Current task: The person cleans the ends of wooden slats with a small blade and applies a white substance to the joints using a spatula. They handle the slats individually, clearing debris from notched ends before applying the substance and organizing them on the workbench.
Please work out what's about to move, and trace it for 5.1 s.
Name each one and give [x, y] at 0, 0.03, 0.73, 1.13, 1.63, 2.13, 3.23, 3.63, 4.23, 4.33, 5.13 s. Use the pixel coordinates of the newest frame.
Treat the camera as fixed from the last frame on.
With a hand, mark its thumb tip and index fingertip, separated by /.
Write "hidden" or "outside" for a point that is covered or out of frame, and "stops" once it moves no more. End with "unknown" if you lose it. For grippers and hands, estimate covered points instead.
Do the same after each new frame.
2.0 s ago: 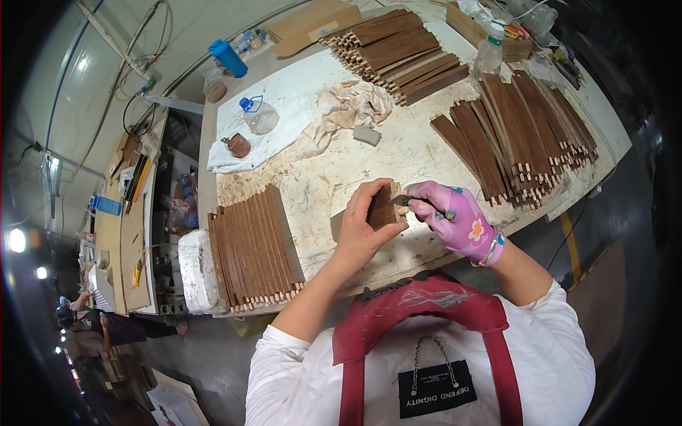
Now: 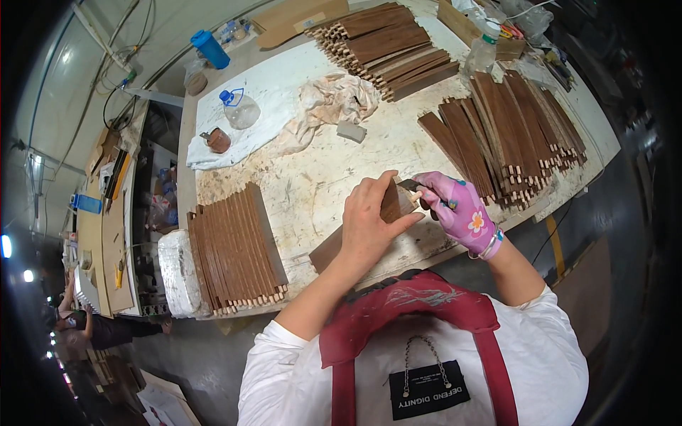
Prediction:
small dark metal blade: [411, 186] [412, 186] [417, 196] [416, 189] [414, 199] [416, 194] [424, 231] [422, 260] [418, 261] [418, 262] [433, 260]
brown wooden slat with dowels: [357, 229] [357, 229] [347, 233] [354, 220] [344, 228] [347, 231] [347, 251] [353, 249] stops
left hand: [410, 216]/[392, 173] [411, 216]/[392, 173] [410, 222]/[398, 181] [406, 217]/[389, 173] [405, 226]/[398, 182] [405, 224]/[397, 181] [395, 263]/[399, 234] [397, 275]/[409, 247] stops
right hand: [423, 190]/[416, 184] [424, 188]/[417, 183] [426, 196]/[423, 194] [426, 190]/[425, 193] [426, 200]/[426, 200] [423, 196]/[421, 193] [427, 227]/[429, 233] [424, 262]/[426, 267] [422, 264]/[422, 267] [423, 262]/[423, 265] [433, 262]/[429, 263]

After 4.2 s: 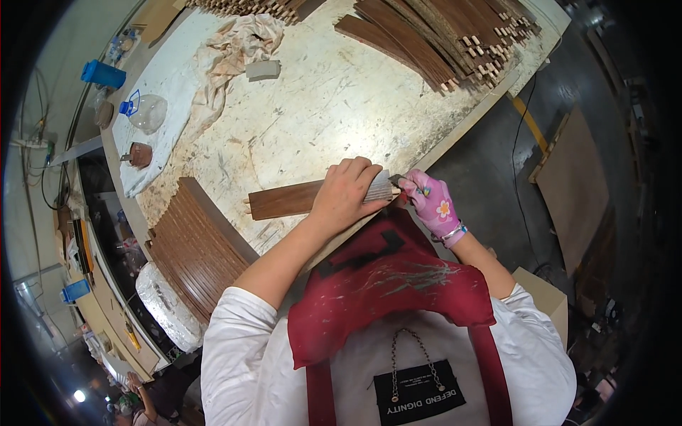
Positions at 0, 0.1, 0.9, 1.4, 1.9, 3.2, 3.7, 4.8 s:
small dark metal blade: [399, 180] [398, 181] [415, 173] [397, 181] [399, 178] [399, 179] [391, 182] [390, 181]
brown wooden slat with dowels: [318, 197] [318, 197] [318, 197] [318, 198] [320, 197] [318, 197] [317, 168] [316, 167]
right hand: [404, 182]/[406, 185] [404, 180]/[406, 182] [416, 175]/[411, 178] [404, 181]/[404, 184] [405, 177]/[404, 180] [406, 179]/[403, 179] [397, 186]/[399, 186] [395, 185]/[397, 183]

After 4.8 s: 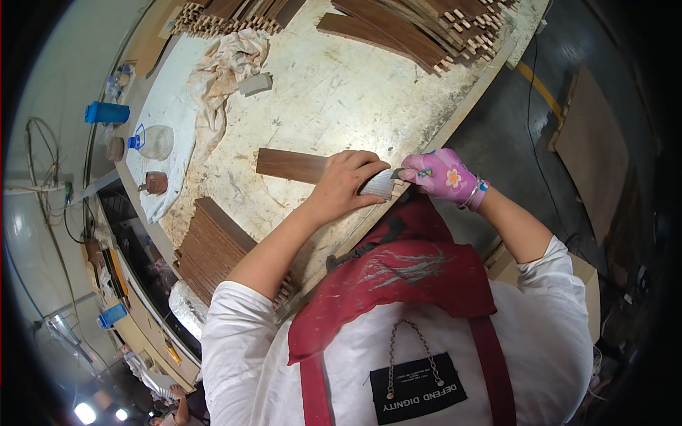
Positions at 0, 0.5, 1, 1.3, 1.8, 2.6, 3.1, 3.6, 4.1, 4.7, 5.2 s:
small dark metal blade: [397, 174] [398, 178] [399, 176] [397, 180] [402, 181] [454, 99] [446, 86] [404, 33] [370, 14] [383, 25] [378, 31]
brown wooden slat with dowels: hidden hidden hidden hidden hidden hidden hidden [384, 23] [371, 18] [299, 31] [350, 106]
brown wooden slat with dowels: hidden hidden hidden hidden hidden [375, 38] [377, 28] outside outside outside [343, 31]
left hand: [379, 203]/[387, 166] [379, 201]/[386, 166] [380, 200]/[386, 165] [379, 202]/[386, 168] [379, 198]/[385, 165] [331, 34]/[323, 22] [324, 18]/[310, 9] [361, 22]/outside [352, 20]/outside [250, 48]/[235, 29] [303, 122]/[291, 91]
right hand: [402, 177]/[405, 174] [405, 178]/[407, 175] [405, 178]/[408, 174] [404, 182]/[408, 177] [407, 185]/[411, 180] [450, 87]/[446, 94] [449, 86]/[440, 85] [412, 38]/[405, 30] [374, 15]/[373, 21] [380, 13]/[375, 21] [380, 26]/[379, 34]

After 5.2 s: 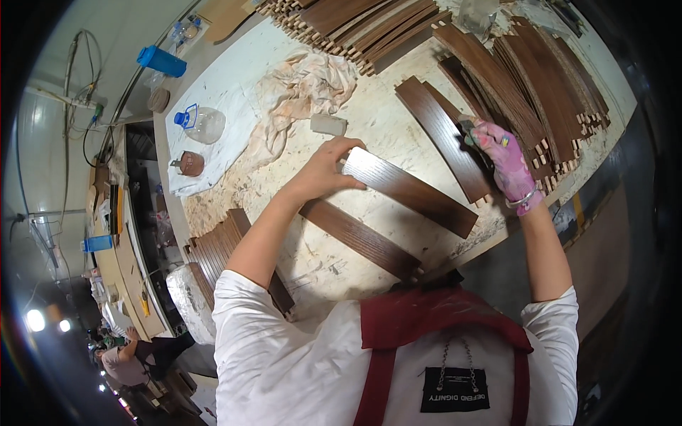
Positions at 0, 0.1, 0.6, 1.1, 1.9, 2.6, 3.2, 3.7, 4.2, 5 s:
small dark metal blade: [469, 136] [454, 156] [442, 173] [476, 182] [420, 235] [445, 241] [432, 221] [422, 225] [415, 230] [417, 187]
brown wooden slat with dowels: [410, 192] [409, 194] [402, 201] [331, 202] [354, 220] [362, 197] [377, 192] [371, 193] stops
brown wooden slat with dowels: [442, 136] [431, 138] stops
left hand: [362, 188]/[362, 148] [360, 190]/[361, 150] [348, 199]/[349, 160] [288, 233]/[267, 197] [338, 282]/[341, 247] [404, 249]/[396, 216] [404, 236]/[404, 203] [408, 249]/[396, 209] [404, 253]/[393, 211] [373, 237]/[346, 215]
right hand: [474, 134]/[467, 138] [460, 155]/[453, 159] [444, 170]/[439, 171] [475, 168]/[467, 164] [423, 222]/[416, 223] [448, 227]/[441, 228] [438, 221]/[435, 212] [428, 225]/[423, 217] [420, 228]/[418, 224] [427, 191]/[409, 171]

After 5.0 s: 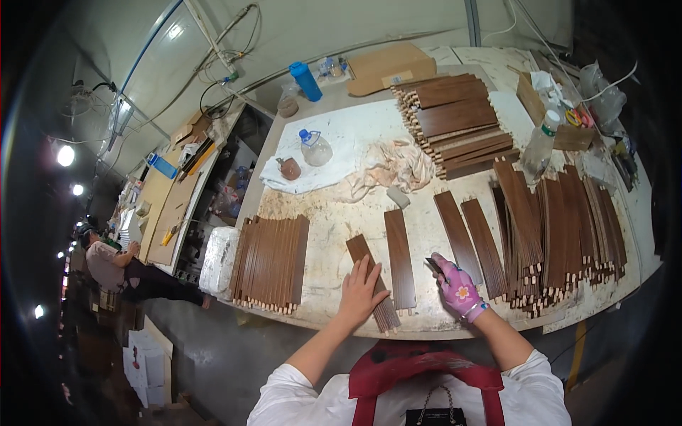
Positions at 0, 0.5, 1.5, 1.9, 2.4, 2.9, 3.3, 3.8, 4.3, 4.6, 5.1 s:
small dark metal blade: [435, 267] [434, 252] [428, 253] stops
small white bottle: hidden hidden hidden hidden hidden hidden hidden [562, 107] [571, 103] [578, 107] [573, 98]
left hand: [386, 291]/[377, 264] [391, 290]/[388, 265] [523, 263]/[533, 243] [576, 244]/[585, 232] [582, 240]/[589, 226] [582, 267]/[585, 252] [583, 275]/[583, 263] [579, 271]/[578, 260] [585, 262]/[584, 251] [589, 244]/[590, 231] [581, 224]/[582, 210]
right hand: [441, 275]/[435, 255] [441, 270]/[439, 247] [572, 351]/[573, 336] [599, 326]/[600, 315] [632, 179]/[630, 177] [589, 110]/[586, 106] [559, 107]/[557, 103] [564, 105]/[561, 98] [570, 93]/[568, 92] [578, 95]/[578, 100] [572, 95]/[570, 89]

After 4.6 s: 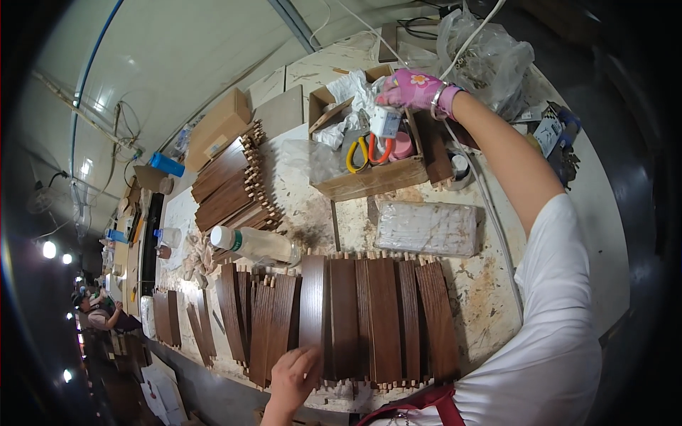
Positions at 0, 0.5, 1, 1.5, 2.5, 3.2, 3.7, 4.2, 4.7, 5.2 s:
small white bottle: [386, 120] [387, 104] hidden hidden [445, 112] [430, 122] [416, 107] [419, 107] [424, 113] [379, 103]
left hand: [320, 361]/[321, 349] [338, 328]/[338, 312] [337, 332]/[338, 318] [336, 331]/[338, 317] [380, 138]/[370, 138] [398, 134]/[398, 121] [387, 135]/[391, 127] [388, 130]/[392, 118] [390, 129]/[384, 121] [375, 129]/[369, 126]
right hand: [377, 102]/[392, 105] [381, 100]/[382, 89] [385, 104]/[382, 99] [392, 120]/[385, 110] [450, 117]/[449, 93] [439, 127]/[437, 103] [419, 110]/[420, 87] [421, 110]/[422, 90] [425, 117]/[428, 98] [388, 111]/[380, 95]

